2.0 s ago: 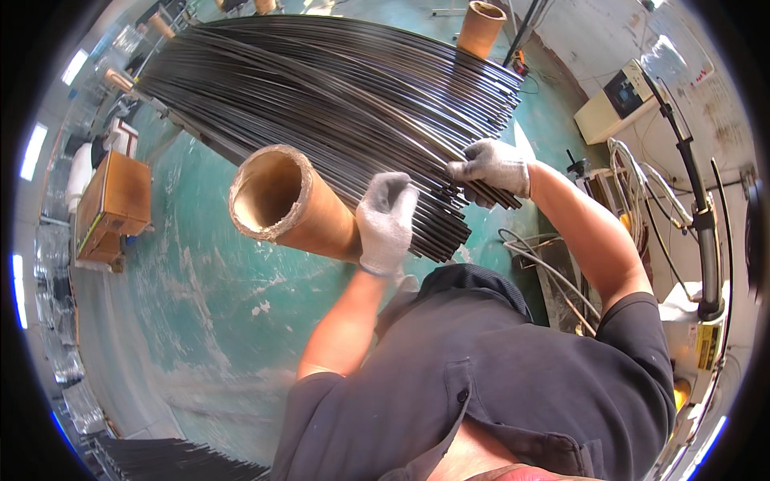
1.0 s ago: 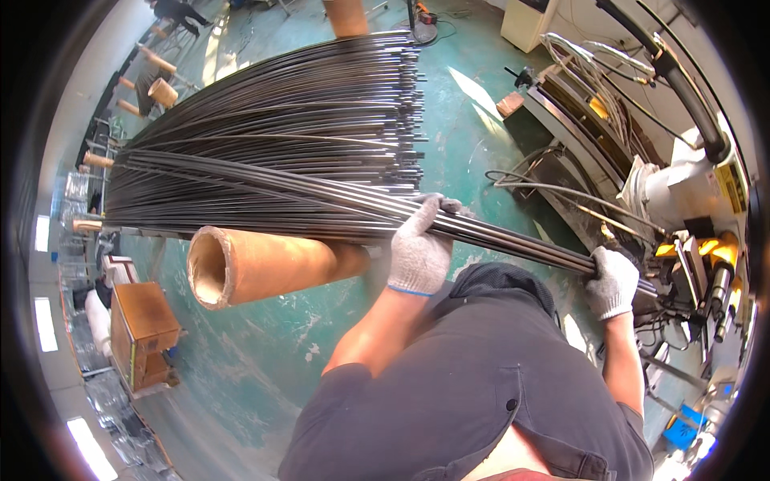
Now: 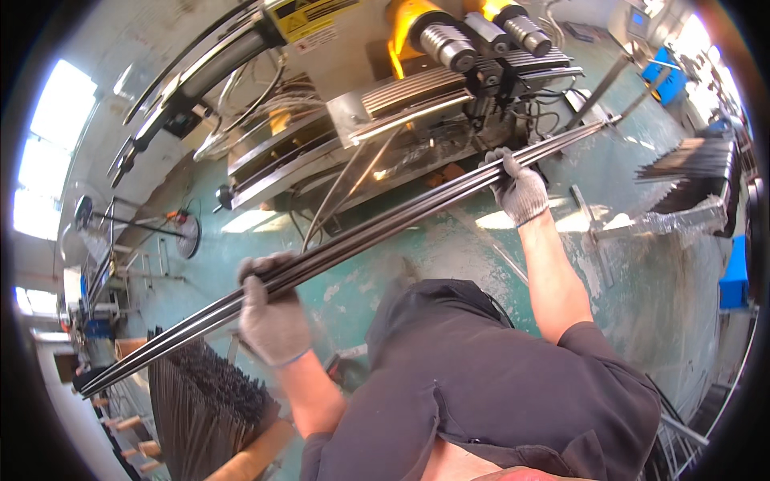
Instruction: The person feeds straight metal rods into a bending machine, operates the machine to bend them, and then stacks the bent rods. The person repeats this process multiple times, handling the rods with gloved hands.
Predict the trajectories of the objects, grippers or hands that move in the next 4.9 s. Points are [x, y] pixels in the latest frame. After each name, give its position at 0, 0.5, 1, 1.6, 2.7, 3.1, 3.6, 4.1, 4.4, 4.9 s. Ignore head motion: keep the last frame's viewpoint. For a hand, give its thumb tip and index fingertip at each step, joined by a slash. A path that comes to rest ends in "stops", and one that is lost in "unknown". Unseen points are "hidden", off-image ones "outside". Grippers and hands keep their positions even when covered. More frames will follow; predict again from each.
bundle of dark metal rods: [391, 222] [440, 108] [481, 78] [486, 83] [483, 75] [439, 81] [439, 80] [436, 79] [455, 82] [488, 96]
left hand: [250, 284]/[251, 264] [246, 188]/[260, 184] [308, 132]/[321, 131] [271, 147]/[282, 141] [293, 137]/[301, 132] [285, 150]/[296, 142] [173, 241]/[183, 230] [175, 238]/[182, 230] [176, 236]/[184, 226] [187, 256]/[201, 250]
right hand: [509, 154]/[505, 151] [526, 75]/[520, 80] [504, 73]/[497, 73] [489, 85]/[487, 78] [505, 71]/[497, 74] [516, 107]/[517, 108] [494, 218]/[500, 221] [474, 204]/[480, 208] [473, 210]/[479, 214] [473, 198]/[477, 206]

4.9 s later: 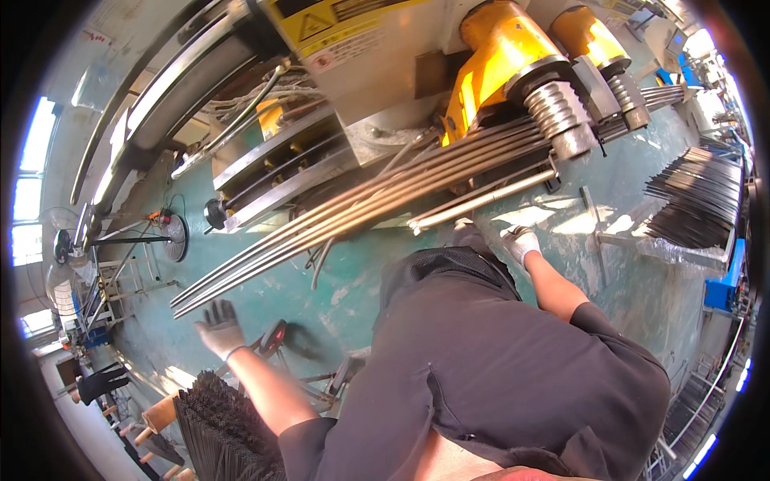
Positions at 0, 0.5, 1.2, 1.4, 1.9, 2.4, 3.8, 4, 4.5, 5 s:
bundle of dark metal rods: [529, 136] [529, 136] [529, 136] [529, 136] [566, 124] [563, 129] [557, 129] [553, 127] [553, 124] [546, 127]
left hand: [194, 323]/[205, 306] [393, 254]/[385, 241] [356, 263]/[361, 257] [344, 250]/[345, 240] [247, 254]/[265, 208] unknown
right hand: [503, 232]/[504, 237] [529, 189]/[528, 191] [535, 247]/[537, 245] [558, 198]/[559, 193] [600, 120]/[586, 112] [558, 100]/[559, 83] [582, 93]/[574, 88] [576, 91]/[569, 86] [572, 93]/[570, 81] [554, 100]/[552, 89]

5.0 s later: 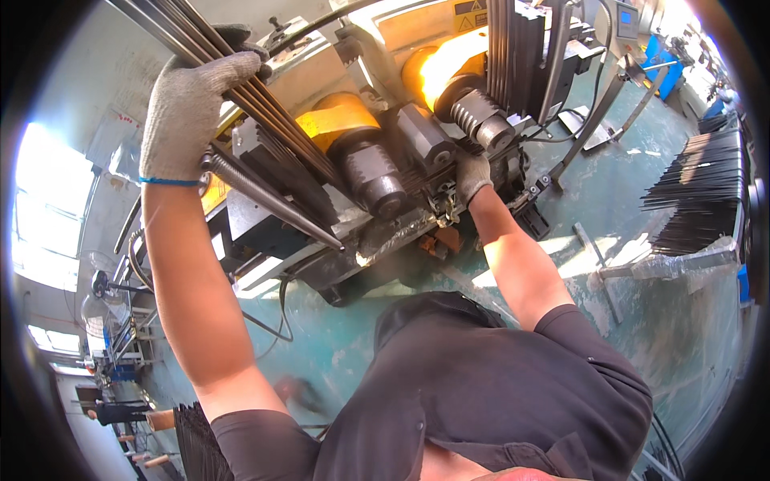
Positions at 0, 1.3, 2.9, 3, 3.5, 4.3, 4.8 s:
left hand: [237, 59]/[250, 58] [296, 104]/[256, 89] unknown

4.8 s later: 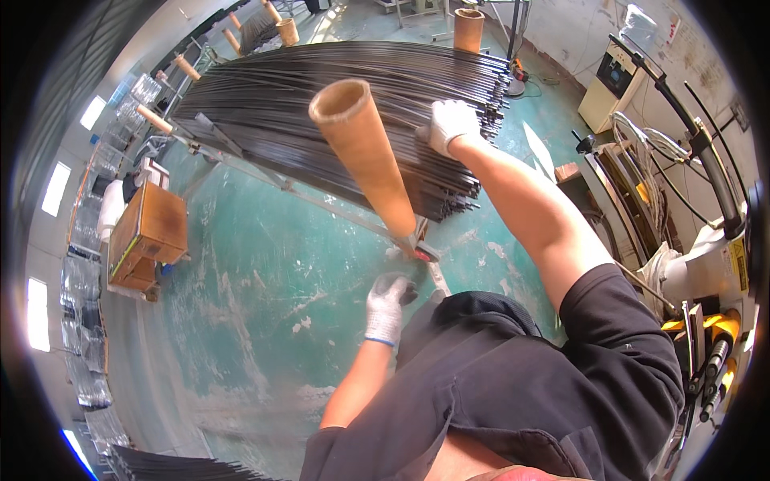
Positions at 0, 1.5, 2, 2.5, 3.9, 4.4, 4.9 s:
bundle of dark metal rods: hidden hidden [358, 89] [412, 118] [631, 307] [676, 326] [693, 361]
left hand: [402, 280]/[402, 275] [394, 245]/[394, 244] [401, 234]/[402, 233] [435, 237]/[436, 235] [601, 242]/[610, 241] [686, 243]/[685, 249] [680, 231]/[681, 233]
right hand: [427, 130]/[442, 116] [445, 101]/[451, 97] [439, 112]/[443, 114] [545, 191]/[553, 187] [688, 399]/[690, 403] [668, 412]/[677, 398] [691, 409]/[690, 407]

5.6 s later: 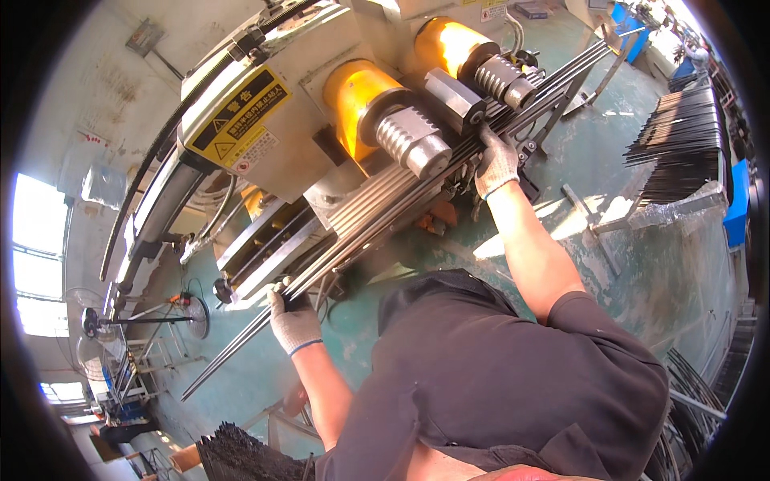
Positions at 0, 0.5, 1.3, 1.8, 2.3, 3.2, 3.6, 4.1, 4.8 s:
bundle of dark metal rods: [457, 156] [459, 144] [463, 141] [465, 135] [417, 167] [420, 160] [405, 172] [411, 165] [471, 148]
left hand: [269, 292]/[278, 285] [266, 269]/[282, 258] [259, 274]/[265, 262] [287, 255]/[297, 243] [238, 307]/[242, 288] [197, 352]/[192, 353] [196, 357]/[190, 352] [194, 362]/[196, 352] [218, 384]/[229, 373]
right hand: [484, 122]/[482, 117] [467, 143]/[468, 124] [482, 118]/[470, 125] [495, 176]/[492, 184] [500, 203]/[498, 205] [490, 248]/[496, 258] [485, 244]/[489, 250] [482, 246]/[484, 244] [492, 257]/[500, 264]

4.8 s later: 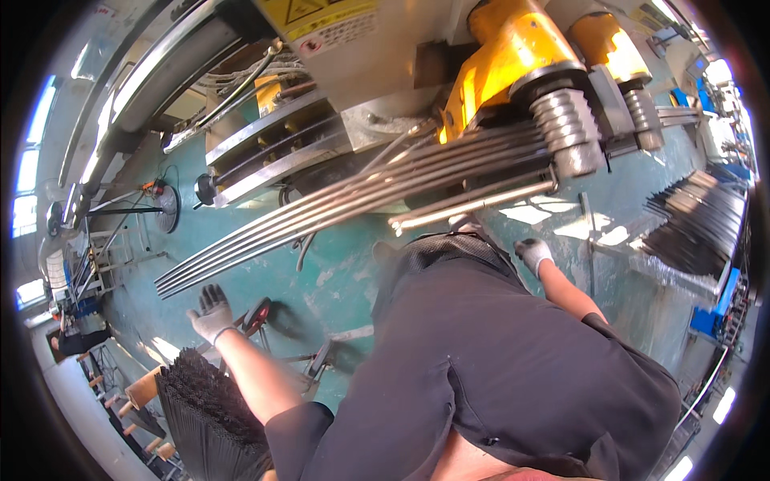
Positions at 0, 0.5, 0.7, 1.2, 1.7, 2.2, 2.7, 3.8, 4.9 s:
bundle of dark metal rods: [535, 144] [535, 144] [535, 144] [535, 144] [568, 125] [579, 141] [560, 134] stops
left hand: [187, 309]/[199, 294] [368, 246]/[359, 244] [328, 240]/[334, 235] [335, 240]/[346, 236] [252, 255]/[278, 213] [92, 144]/[140, 92] unknown
right hand: [516, 243]/[520, 251] [537, 196]/[535, 196] [529, 234]/[533, 237] [543, 214]/[546, 211] [601, 139]/[588, 127] [584, 121]/[579, 107] [560, 105]/[567, 87] [574, 103]/[574, 101] [560, 109]/[556, 103]

